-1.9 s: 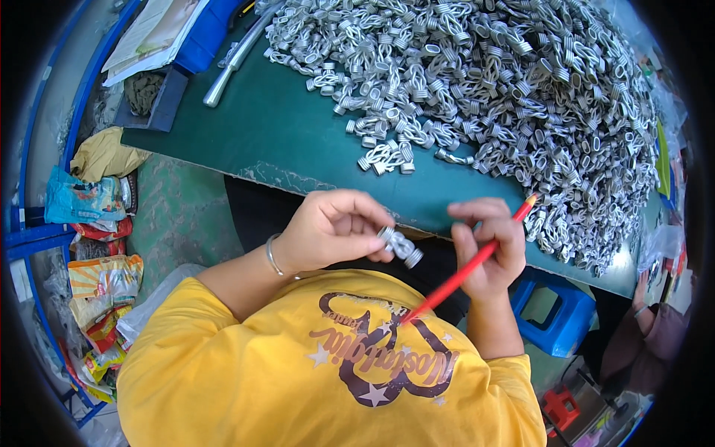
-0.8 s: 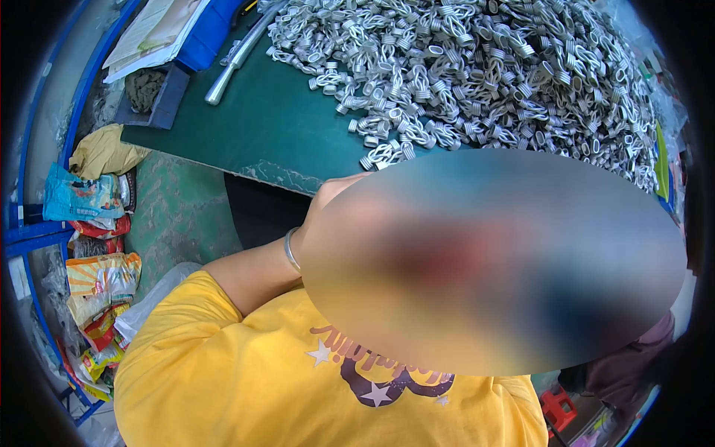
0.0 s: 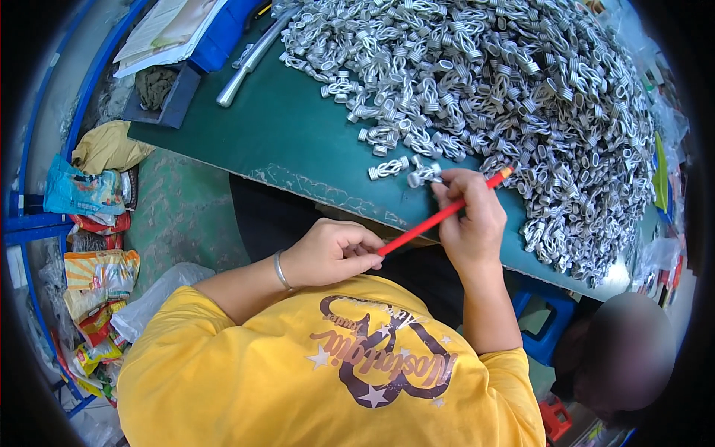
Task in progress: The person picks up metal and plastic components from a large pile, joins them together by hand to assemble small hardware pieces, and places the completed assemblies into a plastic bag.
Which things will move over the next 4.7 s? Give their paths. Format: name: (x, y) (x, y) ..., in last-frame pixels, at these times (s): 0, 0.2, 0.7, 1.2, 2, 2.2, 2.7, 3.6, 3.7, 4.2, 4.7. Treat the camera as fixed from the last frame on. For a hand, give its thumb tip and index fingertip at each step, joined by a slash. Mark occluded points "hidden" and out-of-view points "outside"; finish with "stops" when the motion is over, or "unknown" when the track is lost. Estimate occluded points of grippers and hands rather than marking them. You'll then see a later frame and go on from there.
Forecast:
red pencil: (444, 213) (460, 226) (475, 269) (468, 283) (477, 267) (468, 268) (465, 267) (449, 261) (451, 260) (461, 251) (459, 249)
silver knot-shaped metal piece: (425, 175) (444, 182) (436, 221) (423, 232) hidden hidden hidden hidden hidden hidden hidden
silver knot-shaped metal piece: hidden (447, 170) (447, 170) (447, 170) (430, 218) (435, 223) (411, 239) hidden hidden hidden hidden
silver knot-shaped metal piece: (388, 169) (388, 169) (388, 169) (388, 169) (388, 169) (388, 169) (388, 169) (396, 218) (403, 221) (386, 263) hidden
silver knot-shaped metal piece: hidden hidden hidden hidden hidden hidden hidden (425, 188) (425, 188) (425, 188) (427, 206)
left hand: (372, 254)/(378, 245) (376, 239)/(380, 238) (414, 229)/(424, 200) (403, 228)/(412, 211) (408, 220)/(417, 193) (415, 228)/(425, 206) (387, 236)/(395, 220) (373, 223)/(379, 205) (380, 217)/(386, 203) (376, 248)/(375, 253) (396, 229)/(400, 217)
right hand: (438, 189)/(453, 188) (461, 195)/(477, 203) (460, 222)/(478, 228) (441, 255)/(478, 259) (454, 223)/(473, 228) (451, 230)/(473, 236) (450, 226)/(477, 236) (418, 239)/(451, 238) (420, 238)/(450, 241) (453, 213)/(471, 225) (442, 218)/(468, 226)

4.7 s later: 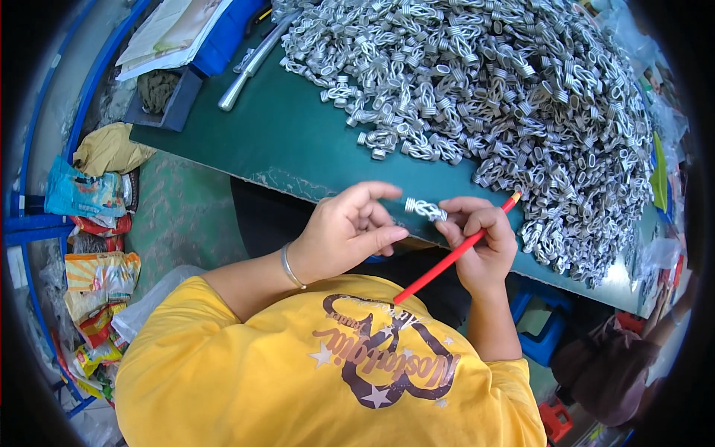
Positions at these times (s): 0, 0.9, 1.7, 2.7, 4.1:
red pencil: (458, 251) (442, 202) (460, 267) (461, 257) (476, 257)
silver knot-shaped metal piece: (426, 209) (382, 252) hidden hidden hidden
silver knot-shaped metal piece: hidden hidden (419, 224) (402, 262) hidden
left hand: (396, 232)/(400, 220) (370, 260)/(381, 238) (407, 210)/(419, 197) (382, 269)/(387, 251) (403, 216)/(407, 177)
right hand: (441, 221)/(467, 229) (434, 183)/(449, 179) (441, 226)/(457, 220) (440, 218)/(472, 225) (462, 202)/(478, 213)

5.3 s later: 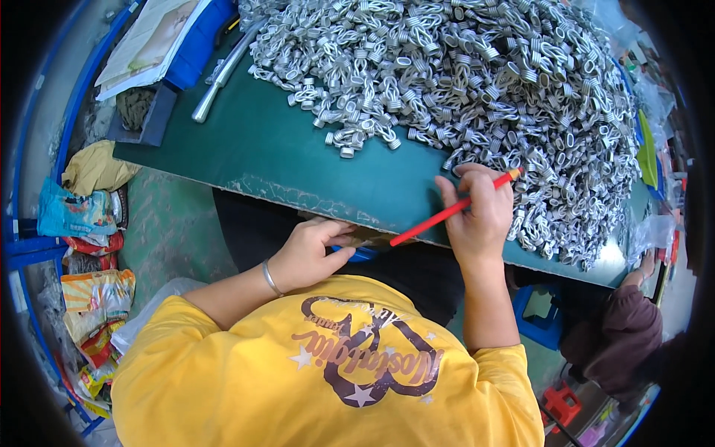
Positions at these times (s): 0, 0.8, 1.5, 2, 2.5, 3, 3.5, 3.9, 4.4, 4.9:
red pencil: (455, 209) (467, 261) (445, 261) (460, 216) (461, 207) (462, 208) (477, 244) (481, 241) (483, 220) (462, 226)
silver knot-shaped metal piece: hidden hidden hidden hidden hidden hidden (446, 173) (439, 188) (426, 186) (426, 193)
silver knot-shaped metal piece: hidden hidden hidden hidden hidden hidden (482, 200) (477, 207) (429, 174) (429, 174)
left hand: (352, 248)/(358, 227) (384, 218)/(391, 195) (383, 225)/(387, 206) (354, 258)/(363, 245) (383, 247)/(389, 241) (380, 233)/(385, 231) (392, 215)/(398, 210) (423, 191)/(449, 172) (409, 197)/(409, 178) (401, 210)/(401, 189)
right hand: (445, 182)/(464, 182) (435, 215)/(457, 216) (422, 229)/(455, 229) (451, 187)/(473, 196) (455, 178)/(477, 183) (460, 183)/(482, 181) (475, 209)/(486, 217) (477, 219)/(490, 223) (472, 173)/(482, 168) (433, 209)/(474, 194)

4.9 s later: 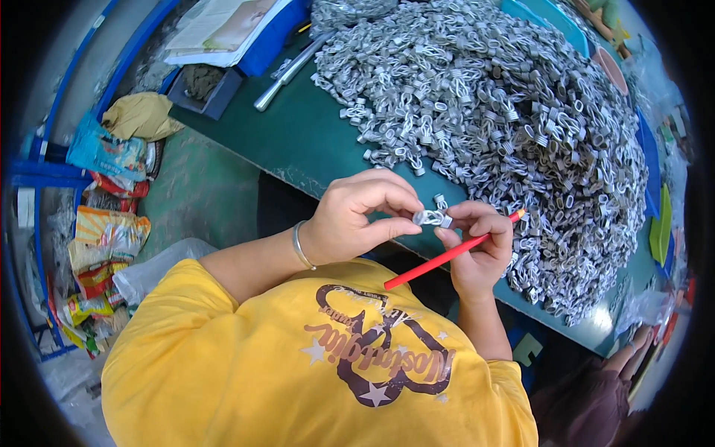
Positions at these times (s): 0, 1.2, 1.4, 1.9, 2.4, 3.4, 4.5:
red pencil: (456, 251) (446, 277) (428, 268) (432, 234) (434, 233) (430, 269) (446, 258)
silver knot-shaped metal piece: (440, 203) (415, 229) (410, 230) (360, 253) hidden hidden hidden
silver knot-shaped metal piece: hidden hidden hidden hidden (423, 189) (374, 249) hidden
left hand: (410, 226)/(413, 210) (384, 235)/(397, 216) (387, 236)/(398, 219) (342, 254)/(349, 249) (352, 228)/(361, 221) (355, 247)/(364, 233) (401, 219)/(412, 200)
right hand: (436, 233)/(473, 228) (434, 234)/(451, 239) (419, 240)/(444, 243) (430, 208)/(445, 215) (427, 203)/(443, 210) (408, 236)/(441, 236) (437, 222)/(453, 230)

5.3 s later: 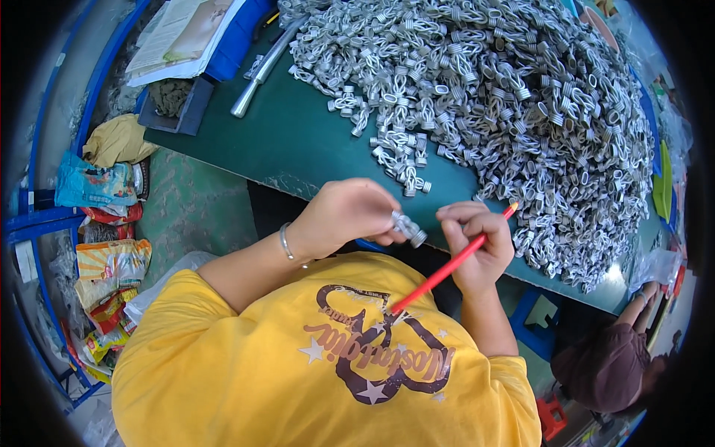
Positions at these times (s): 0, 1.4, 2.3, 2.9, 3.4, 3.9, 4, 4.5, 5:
red pencil: (455, 261) (438, 265) (443, 239) (434, 231) (438, 237) (436, 239) (436, 238) (434, 239) (421, 227)
silver knot-shaped metal piece: hidden (400, 234) (244, 70) hidden hidden hidden hidden hidden hidden
left hand: (387, 219)/(394, 209) (378, 230)/(381, 223) (243, 84)/(239, 82) (249, 86)/(248, 82) (283, 42)/(276, 42) (300, 33)/(289, 34) (298, 32)/(289, 32) (289, 25)/(285, 30) (284, 18)/(289, 16)
right hand: (444, 221)/(466, 230) (416, 224)/(438, 227) (436, 204)/(453, 216) (426, 203)/(441, 210) (435, 202)/(449, 216) (432, 204)/(445, 216) (432, 205)/(446, 216) (432, 204)/(444, 217) (418, 207)/(424, 207)

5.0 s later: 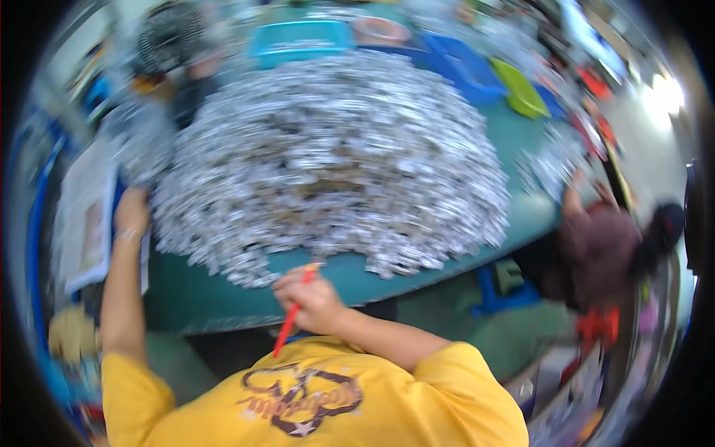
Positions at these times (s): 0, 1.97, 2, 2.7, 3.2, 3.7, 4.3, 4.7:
red pencil: (294, 311) (303, 309) (306, 308) (306, 309) (306, 311) (290, 304) (225, 275) (186, 275)
clear plastic bag: hidden hidden hidden hidden (131, 161) (177, 247) (196, 337) (164, 368)
left hand: (142, 199)/(145, 195) (148, 189)/(146, 185) (155, 185)/(153, 180) (145, 177)/(141, 177) (109, 128)/(104, 135) (116, 201)/(108, 195) (169, 344)/(163, 343) (146, 371)/(150, 371)

